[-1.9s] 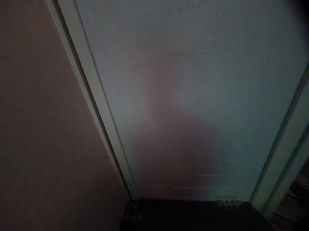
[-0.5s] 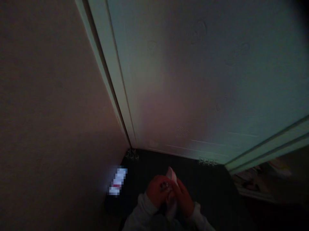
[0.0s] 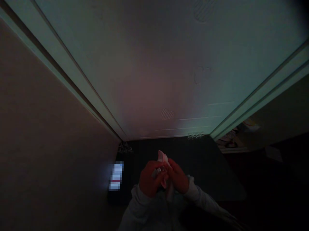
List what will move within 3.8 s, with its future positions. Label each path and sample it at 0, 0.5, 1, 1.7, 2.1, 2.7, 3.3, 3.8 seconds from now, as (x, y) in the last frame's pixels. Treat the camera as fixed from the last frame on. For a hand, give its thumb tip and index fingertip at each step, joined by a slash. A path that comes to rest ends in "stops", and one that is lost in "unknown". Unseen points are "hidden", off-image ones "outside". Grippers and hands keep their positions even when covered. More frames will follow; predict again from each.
pink and white striped cloth: (165, 171) (167, 168) (164, 170) (170, 172) (169, 165) stops
small clear stemmed shot glass: (158, 171) (156, 166) (159, 168) (163, 170) (160, 165) (163, 173) hidden hidden
left hand: (163, 172)/(164, 167) (157, 163)/(154, 154) (163, 172)/(163, 168) (163, 175)/(161, 171) (153, 164)/(154, 165) (160, 172)/(162, 171) (168, 184)/(169, 181) (163, 178)/(167, 176)
right hand: (164, 163)/(162, 168) (171, 158)/(165, 164) (166, 164)/(159, 164) (173, 159)/(168, 164) (173, 156)/(166, 154) (166, 175)/(164, 165) (168, 163)/(166, 175) (167, 166)/(160, 170)

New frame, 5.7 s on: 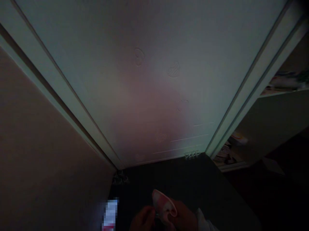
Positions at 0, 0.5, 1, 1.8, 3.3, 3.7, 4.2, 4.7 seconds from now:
pink and white striped cloth: (165, 206) (165, 211) (165, 218) (173, 210) (177, 205) (172, 201) (171, 195) (169, 190)
small clear stemmed shot glass: hidden hidden hidden hidden (168, 205) (163, 207) (164, 202) (161, 195)
right hand: (166, 217)/(161, 216) (164, 221)/(162, 223) (170, 225)/outside (174, 218)/(169, 221) (175, 205)/(171, 208) (172, 211)/(170, 212) (171, 201)/(168, 202) (170, 200)/(168, 199)

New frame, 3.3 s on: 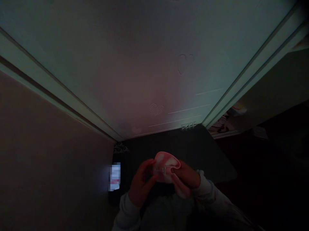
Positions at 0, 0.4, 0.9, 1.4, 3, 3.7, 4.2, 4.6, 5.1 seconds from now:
pink and white striped cloth: (169, 169) (164, 167) (164, 163) (162, 158) (161, 165) (160, 166) (158, 166) (158, 168) (160, 171)
small clear stemmed shot glass: (161, 170) (156, 172) (157, 168) (155, 163) (152, 170) (152, 169) (151, 172) (151, 173) (154, 174)
left hand: (155, 175)/(153, 162) (150, 167)/(153, 170) (152, 174)/(153, 164) (148, 160)/(151, 161) (148, 170)/(150, 165) (148, 173)/(149, 161) (147, 166)/(149, 171) (148, 167)/(150, 170) (151, 180)/(151, 173)
right hand: (167, 170)/(164, 172) (164, 175)/(162, 175) (164, 168)/(161, 168) (163, 166)/(161, 166) (158, 171)/(159, 167) (158, 171)/(155, 168) (161, 175)/(156, 173) (159, 176)/(161, 175) (159, 174)/(158, 173)

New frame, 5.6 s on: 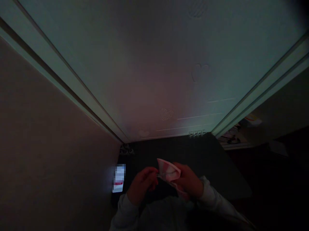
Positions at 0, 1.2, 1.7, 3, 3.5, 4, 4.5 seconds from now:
pink and white striped cloth: (169, 173) hidden (168, 161) hidden (150, 176) (148, 175) (157, 174)
small clear stemmed shot glass: (162, 176) (161, 171) (167, 169) hidden hidden (141, 173) hidden
left hand: (157, 173)/(158, 173) (160, 178)/(154, 176) (168, 179)/(167, 169) (159, 186)/(162, 181) (148, 182)/(147, 177) (137, 171)/(137, 169) (153, 185)/(155, 179)

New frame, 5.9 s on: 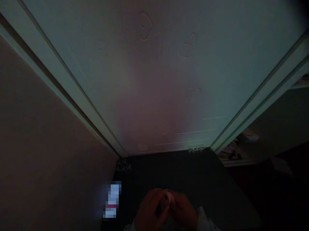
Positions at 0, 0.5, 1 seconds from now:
pink and white striped cloth: (168, 198) (165, 188) (167, 191)
right hand: (166, 196)/(160, 203) (167, 193)/(161, 183) (168, 193)/(167, 198)

